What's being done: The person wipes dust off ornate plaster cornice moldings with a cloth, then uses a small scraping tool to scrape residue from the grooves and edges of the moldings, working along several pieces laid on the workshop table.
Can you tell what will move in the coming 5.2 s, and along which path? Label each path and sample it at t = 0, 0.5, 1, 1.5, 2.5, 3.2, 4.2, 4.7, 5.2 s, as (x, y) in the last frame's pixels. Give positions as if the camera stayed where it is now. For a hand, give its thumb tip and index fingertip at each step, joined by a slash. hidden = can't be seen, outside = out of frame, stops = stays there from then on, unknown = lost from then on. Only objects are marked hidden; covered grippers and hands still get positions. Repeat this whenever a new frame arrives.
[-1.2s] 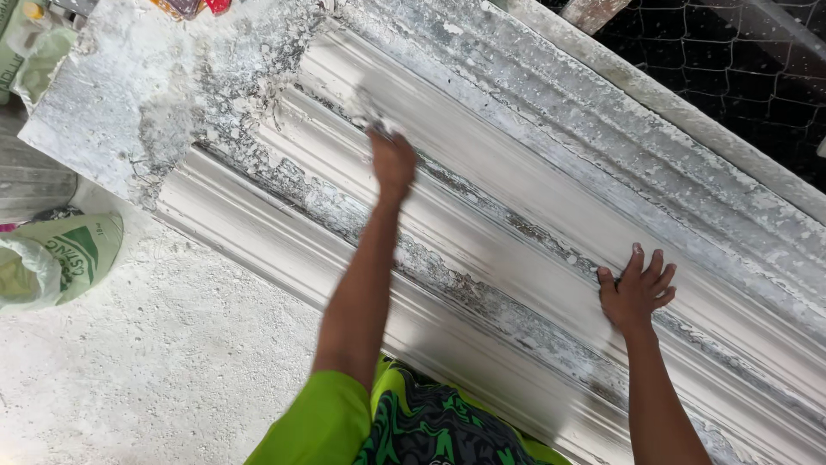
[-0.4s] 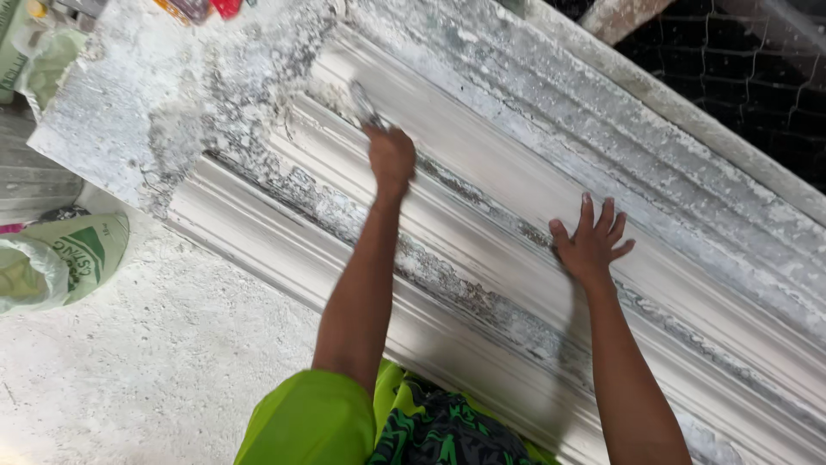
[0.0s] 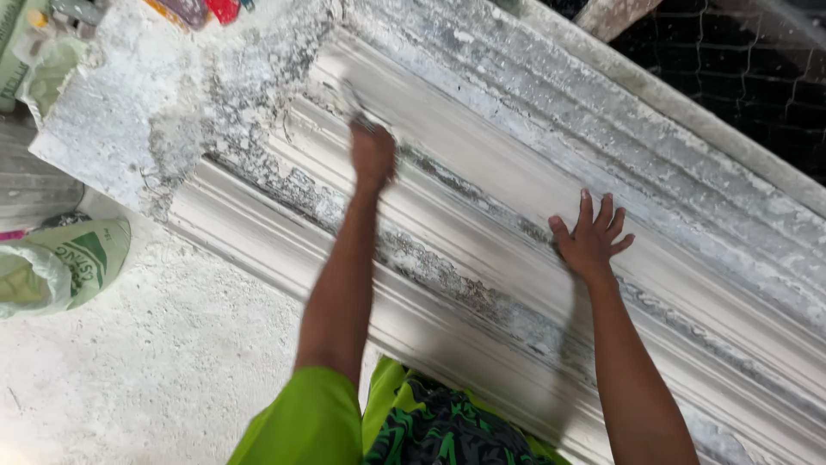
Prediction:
small metal scraper: (354, 107) (351, 101) (325, 80) (438, 181) (368, 121) (377, 132) (396, 130) (395, 135) (390, 136)
left hand: (373, 111)/(349, 100) (361, 105)/(338, 98) (352, 94)/(338, 94) (446, 202)/(429, 175) (342, 128)/(352, 126) (345, 134)/(357, 133) (375, 126)/(381, 128) (367, 135)/(379, 137) (362, 139)/(379, 140)
right hand: (544, 211)/(583, 182) (544, 211)/(583, 182) (544, 209)/(581, 179) (551, 214)/(583, 179) (561, 246)/(597, 245) (563, 254)/(599, 253) (564, 252)/(603, 249) (559, 257)/(597, 255) (557, 260)/(592, 257)

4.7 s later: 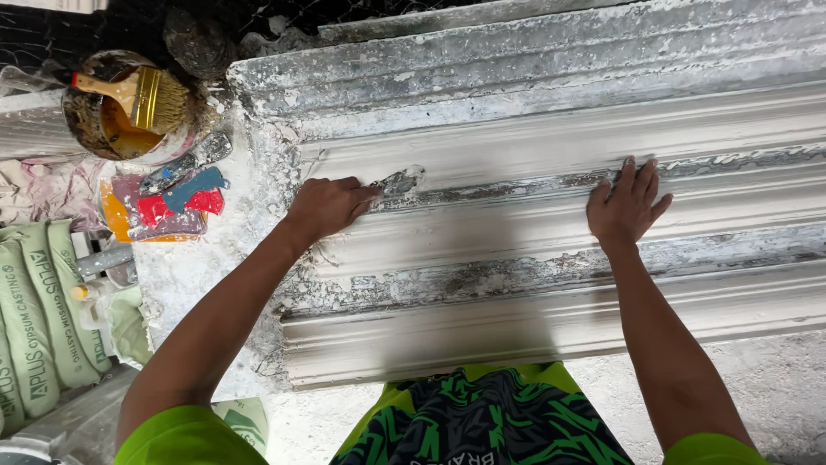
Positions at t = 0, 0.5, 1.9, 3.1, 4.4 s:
small metal scraper: (392, 186) (390, 189) (438, 179) (560, 160) (635, 157)
left hand: (372, 204)/(381, 196) (371, 210)/(383, 199) (423, 203)/(434, 186) (541, 192)/(542, 172) (628, 178)/(618, 165)
right hand: (603, 177)/(635, 150) (602, 181)/(631, 155) (600, 178)/(628, 149) (768, 159)/(792, 131) (775, 165)/(818, 136)

